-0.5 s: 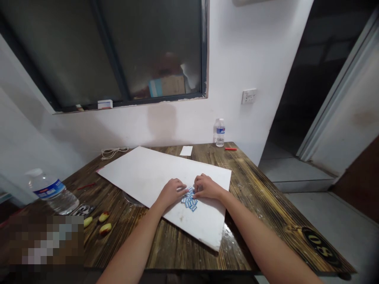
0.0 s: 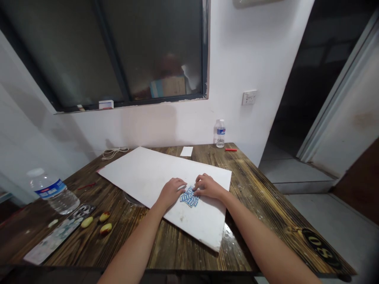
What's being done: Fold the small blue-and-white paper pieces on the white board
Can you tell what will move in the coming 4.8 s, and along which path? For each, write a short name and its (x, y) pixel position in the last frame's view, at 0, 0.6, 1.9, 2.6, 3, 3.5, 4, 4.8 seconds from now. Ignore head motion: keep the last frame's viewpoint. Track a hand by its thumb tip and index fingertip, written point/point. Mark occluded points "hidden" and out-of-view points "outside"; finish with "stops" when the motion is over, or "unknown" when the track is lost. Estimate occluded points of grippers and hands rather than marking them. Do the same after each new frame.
small blue-and-white paper pieces: (189, 196) (191, 195) (191, 192) (188, 186) (193, 192) stops
left hand: (185, 190)/(188, 186) (185, 191)/(184, 186) (192, 200)/(194, 190) (184, 188)/(185, 183) (193, 199)/(195, 186) (186, 192)/(189, 186) (186, 189)/(188, 186) (192, 201)/(198, 190)

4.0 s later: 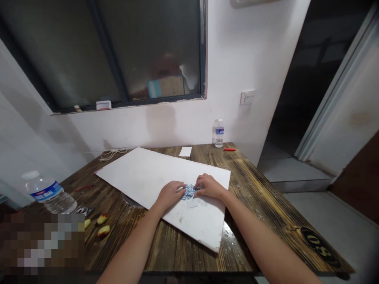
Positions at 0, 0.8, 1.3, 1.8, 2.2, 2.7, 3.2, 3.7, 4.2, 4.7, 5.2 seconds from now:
small blue-and-white paper pieces: (189, 192) (190, 191) (187, 189) (189, 192) (190, 192) (189, 192) (192, 192) (187, 189) (189, 198) (184, 189) (194, 198)
left hand: (185, 190)/(187, 186) (191, 201)/(197, 191) (183, 189)/(186, 185) (190, 198)/(195, 189) (188, 197)/(193, 189) (189, 194)/(192, 189) (191, 198)/(193, 198) (183, 189)/(184, 188) (191, 205)/(192, 198) (177, 186)/(178, 183) (191, 206)/(193, 202)
right hand: (194, 197)/(194, 189) (192, 192)/(194, 187) (192, 201)/(191, 197) (193, 190)/(195, 186) (193, 188)/(199, 194) (192, 192)/(194, 196) (195, 189)/(194, 186) (192, 199)/(194, 199) (192, 187)/(188, 184) (192, 192)/(192, 195) (194, 196)/(191, 181)

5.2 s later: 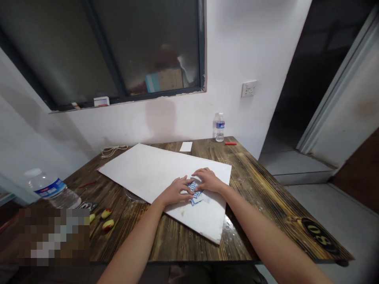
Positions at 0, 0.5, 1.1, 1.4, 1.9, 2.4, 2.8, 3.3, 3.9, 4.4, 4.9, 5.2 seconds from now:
small blue-and-white paper pieces: (194, 192) (196, 191) (194, 187) (193, 187) (194, 186) (190, 187) (188, 186) (187, 186) (189, 188) (191, 187) stops
left hand: (192, 199)/(193, 195) (191, 193)/(192, 197) (191, 199)/(194, 192) (187, 190)/(189, 188) (188, 193)/(190, 187) (185, 190)/(187, 188) (186, 188)/(185, 193) (183, 186)/(184, 184) (188, 196)/(190, 182) (186, 208)/(191, 184) (188, 205)/(192, 187) (183, 181)/(185, 178)
right hand: (195, 190)/(192, 176) (199, 177)/(197, 171) (200, 178)/(196, 171) (198, 181)/(196, 172) (197, 188)/(195, 172) (193, 190)/(192, 188) (191, 192)/(189, 188) (191, 189)/(191, 188) (193, 199)/(192, 188) (195, 203)/(193, 187) (200, 197)/(198, 182) (208, 198)/(203, 180)

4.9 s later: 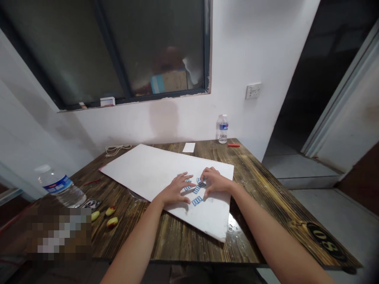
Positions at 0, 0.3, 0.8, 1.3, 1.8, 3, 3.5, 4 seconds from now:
small blue-and-white paper pieces: (195, 187) (195, 185) (193, 185) (192, 185) (192, 184) (188, 184) (188, 184) (193, 185)
left hand: (191, 204)/(196, 187) (187, 181)/(188, 178) (181, 175)/(182, 176) (173, 177)/(177, 175) (175, 180)/(181, 182) (170, 181)/(176, 183) (165, 180)/(172, 179) (178, 179)/(181, 178)
right hand: (204, 197)/(202, 183) (211, 199)/(206, 180) (209, 172)/(208, 174) (207, 170)/(207, 174) (202, 176)/(202, 178) (204, 172)/(207, 177) stops

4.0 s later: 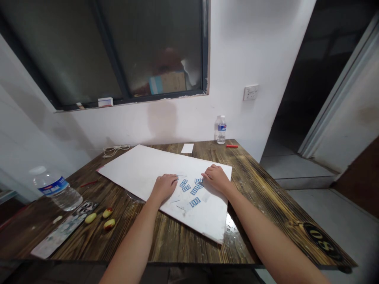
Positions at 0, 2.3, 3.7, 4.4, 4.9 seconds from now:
left hand: (176, 181)/(179, 180) (183, 182)/(183, 177) (180, 180)/(184, 177) (183, 183)/(188, 178) (187, 186)/(189, 180)

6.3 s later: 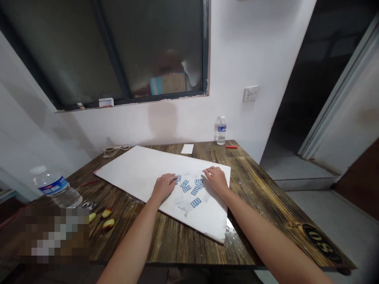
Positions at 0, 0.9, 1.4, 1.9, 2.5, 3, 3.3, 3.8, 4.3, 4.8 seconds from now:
left hand: (175, 181)/(178, 178) (163, 180)/(170, 179) (167, 182)/(175, 180) (168, 182)/(176, 180) (166, 184)/(175, 183) (173, 182)/(181, 180) (174, 181)/(179, 181) (173, 182)/(178, 180) (178, 183)/(178, 179) (177, 180)/(177, 178)
right hand: (205, 170)/(203, 173) (213, 164)/(208, 171) (213, 165)/(208, 171) stops

